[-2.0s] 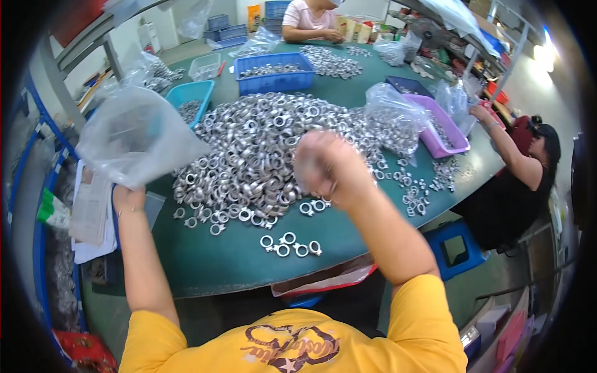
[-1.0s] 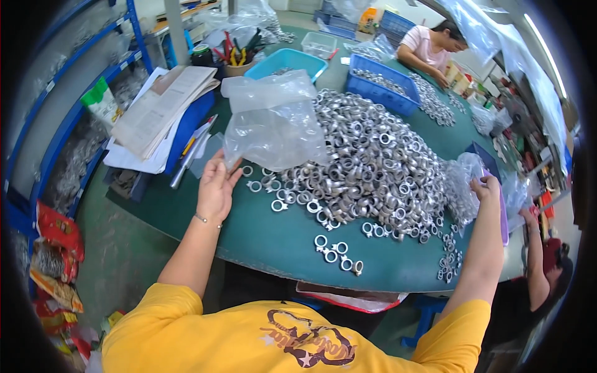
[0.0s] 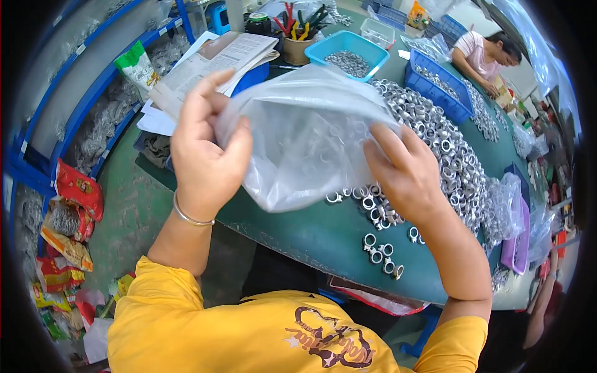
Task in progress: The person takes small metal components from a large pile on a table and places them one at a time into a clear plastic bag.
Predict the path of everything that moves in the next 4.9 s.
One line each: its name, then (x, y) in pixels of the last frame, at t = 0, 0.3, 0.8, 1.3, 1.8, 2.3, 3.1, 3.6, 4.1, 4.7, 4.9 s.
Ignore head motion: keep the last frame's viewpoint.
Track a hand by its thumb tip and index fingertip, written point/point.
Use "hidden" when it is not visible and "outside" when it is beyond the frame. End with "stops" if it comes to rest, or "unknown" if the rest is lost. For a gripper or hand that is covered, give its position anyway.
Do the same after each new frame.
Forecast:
clear plastic bag: (303, 138) (309, 161) stops
silver metal ring: (398, 272) (398, 272) (402, 276) (388, 290) (383, 291) (384, 288) (381, 288) (382, 283) (380, 276) (379, 270) (411, 259)
left hand: (247, 123)/(232, 73) (298, 146)/(273, 94) (376, 266)/(385, 261) (372, 289)/(376, 282) (369, 292)/(379, 278) (369, 288)/(381, 266) (368, 292)/(382, 267) (374, 287)/(381, 278) (370, 284)/(373, 274) (368, 281)/(371, 271) (369, 268)/(368, 258)
right hand: (377, 164)/(373, 150) (405, 188)/(401, 173) (390, 281)/(402, 267) (376, 295)/(401, 280) (372, 297)/(384, 292) (370, 296)/(394, 285) (371, 295)/(390, 286) (372, 293)/(382, 283) (377, 281)/(382, 273) (375, 277)/(379, 269) (406, 263)/(409, 254)

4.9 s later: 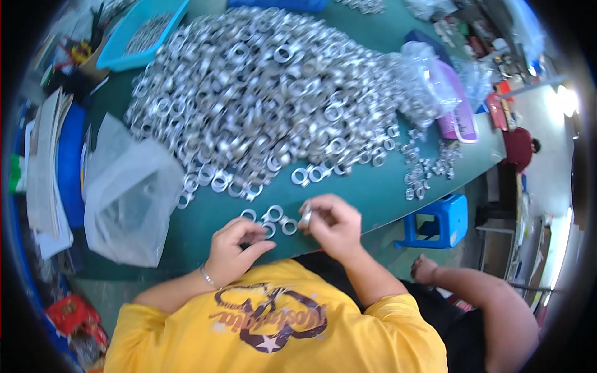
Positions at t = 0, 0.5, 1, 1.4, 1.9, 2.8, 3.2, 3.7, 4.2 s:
silver metal ring: (289, 227) (289, 227) (293, 225) (291, 235) (291, 240) (291, 231) (275, 237) (134, 195) (131, 194)
silver metal ring: (274, 214) (274, 214) (274, 214) (274, 214) (274, 214) (274, 214) (274, 214) (279, 210) (281, 225)
left hand: (270, 242)/(263, 233) (262, 226)/(260, 223) (268, 229)/(270, 223) (281, 241)/(285, 237) (286, 249)/(288, 244) (273, 228)/(278, 228) (267, 233)/(279, 235) (121, 197)/(133, 175) (270, 236)/(271, 225)
right hand: (310, 214)/(307, 205) (418, 99)/(417, 90) (294, 236)/(294, 217) (292, 244)/(291, 226) (295, 249)/(296, 229) (295, 244)/(304, 212) (276, 247)/(284, 225) (283, 206)/(285, 201) (284, 228)/(292, 218)

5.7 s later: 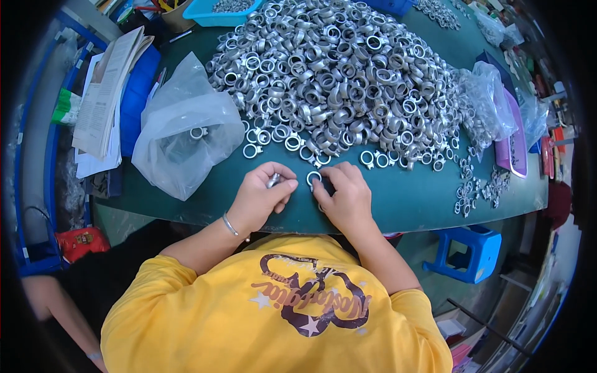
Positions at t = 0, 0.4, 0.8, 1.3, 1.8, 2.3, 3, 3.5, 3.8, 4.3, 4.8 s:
silver metal ring: (274, 180) (283, 180) (292, 179) (298, 181) (297, 181) (266, 173) hidden hidden hidden hidden hidden
silver metal ring: (314, 179) (320, 182) (321, 182) (327, 178) (320, 179) (277, 163) hidden hidden hidden hidden hidden
silver metal ring: (367, 158) (367, 158) (367, 158) (367, 158) (367, 158) (366, 158) (351, 193) (357, 211) (347, 211) (324, 194) (324, 207)
silver metal ring: (382, 160) (382, 160) (382, 160) (382, 160) (382, 160) (382, 160) (382, 160) (382, 160) (382, 160) (351, 182) (349, 201)
left hand: (293, 181)/(295, 178) (317, 194)/(317, 186) (310, 185)/(310, 172) (317, 183)/(315, 175) (318, 191)/(314, 168) (267, 153)/(283, 154) (198, 127)/(200, 113) (341, 218)/(345, 196) (343, 221)/(348, 199) (319, 191)/(328, 179) (323, 206)/(327, 199)
right hand: (324, 181)/(328, 176) (327, 186)/(329, 173) (322, 197)/(331, 173) (331, 186)/(330, 172) (326, 180)/(315, 177) (367, 166)/(371, 152) (352, 203)/(355, 188) (362, 203)/(351, 197) (350, 209)/(344, 207) (355, 189)/(357, 182) (350, 196)/(343, 192)

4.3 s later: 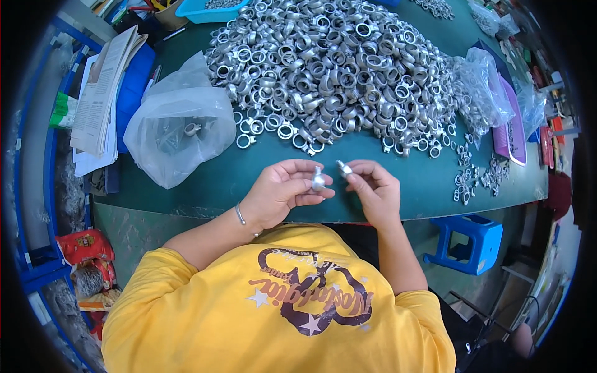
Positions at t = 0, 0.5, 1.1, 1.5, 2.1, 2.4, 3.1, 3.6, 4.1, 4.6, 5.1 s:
silver metal ring: hidden hidden hidden (317, 193) (318, 193) (320, 197) (326, 196) (297, 194) (295, 193) (297, 190) (294, 183)
silver metal ring: (318, 182) (318, 194) (328, 204) (278, 175) hidden hidden hidden hidden hidden hidden hidden
silver metal ring: (345, 170) (343, 188) (339, 195) (286, 171) hidden hidden hidden hidden hidden hidden hidden
silver metal ring: hidden hidden hidden hidden hidden hidden hidden hidden (330, 144) (323, 184) (328, 185)
left hand: (313, 179)/(321, 167) (317, 194)/(321, 187) (327, 202)/(334, 191) (272, 175)/(283, 159) (310, 198)/(311, 191) (317, 207)/(318, 202) (317, 202)/(317, 197) (299, 174)/(315, 176) (301, 177)/(308, 175) (319, 194)/(321, 187) (312, 187)/(317, 180)
right hand: (350, 177)/(352, 170) (345, 184)/(338, 180) (342, 191)/(344, 183) (331, 194)/(327, 186) (320, 205)/(323, 184) (326, 207)/(331, 182) (332, 195)/(328, 180) (324, 186)/(324, 179) (329, 158)/(335, 152) (329, 188)/(331, 177) (328, 195)/(329, 186)

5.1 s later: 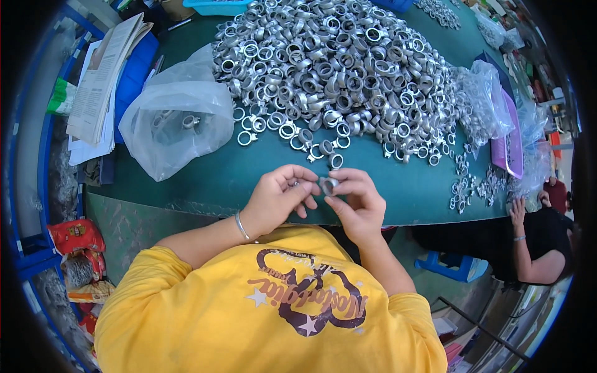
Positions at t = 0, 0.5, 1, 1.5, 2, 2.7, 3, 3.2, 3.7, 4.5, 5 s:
silver metal ring: (328, 186) (318, 187) (308, 187) (302, 190) hidden hidden hidden hidden hidden hidden hidden
silver metal ring: (336, 161) (334, 170) (327, 184) (324, 191) (298, 178) hidden hidden hidden hidden hidden hidden
silver metal ring: (326, 147) (326, 147) (326, 147) (326, 147) (326, 147) (333, 170) (322, 172) (326, 176) (323, 178) (294, 180) (291, 186)
silver metal ring: (316, 152) (316, 152) (316, 152) (316, 152) (316, 152) (316, 152) (316, 152) (316, 152) (316, 152) (322, 179) (327, 184)
left hand: (311, 188)/(316, 182) (312, 185)/(314, 186) (324, 197)/(324, 181) (320, 198)/(318, 185) (292, 183)/(290, 179) (236, 138)/(243, 134) (315, 174)/(321, 176) (319, 185)/(321, 178) (315, 178)/(321, 171) (310, 187)/(311, 177) (312, 194)/(312, 183)
right hand: (328, 197)/(329, 188) (330, 180)/(336, 162) (338, 189)/(346, 168) (327, 198)/(331, 186) (333, 174)/(328, 160) (341, 169)/(340, 159) (330, 187)/(332, 181) (341, 179)/(339, 167) (331, 187)/(333, 179) (331, 181)/(332, 170) (327, 196)/(335, 176)

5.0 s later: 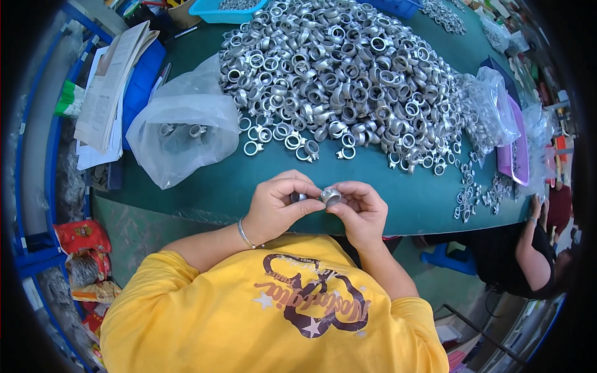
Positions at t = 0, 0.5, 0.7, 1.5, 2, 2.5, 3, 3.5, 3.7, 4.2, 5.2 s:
silver metal ring: (331, 196) (332, 199) (331, 200) (491, 130) hidden hidden hidden hidden hidden hidden hidden
silver metal ring: (348, 152) (348, 152) (348, 152) (348, 152) (348, 152) (331, 193) (334, 202) (339, 200) (339, 200) (313, 171) hidden
silver metal ring: (348, 140) (348, 140) (348, 140) (348, 140) (348, 140) (348, 140) (348, 140) (348, 140) (348, 140) (349, 141) (339, 179)
left hand: (317, 205)/(317, 194) (319, 206)/(322, 196) (320, 207)/(321, 197) (317, 207)/(316, 201) (318, 204)/(318, 201) (324, 203)/(325, 191) (326, 211)/(333, 193) (327, 208)/(335, 192) (325, 199)/(332, 188) (325, 172)/(324, 177) (331, 190)/(331, 183)
right hand: (332, 207)/(339, 188) (331, 206)/(341, 196) (334, 205)/(342, 195) (493, 133)/(492, 128) (370, 158)/(370, 151) (340, 200)/(344, 196) (345, 207)/(342, 195) (338, 211)/(346, 205) (340, 211)/(351, 213) (348, 153)/(355, 142) (350, 176)/(339, 164)

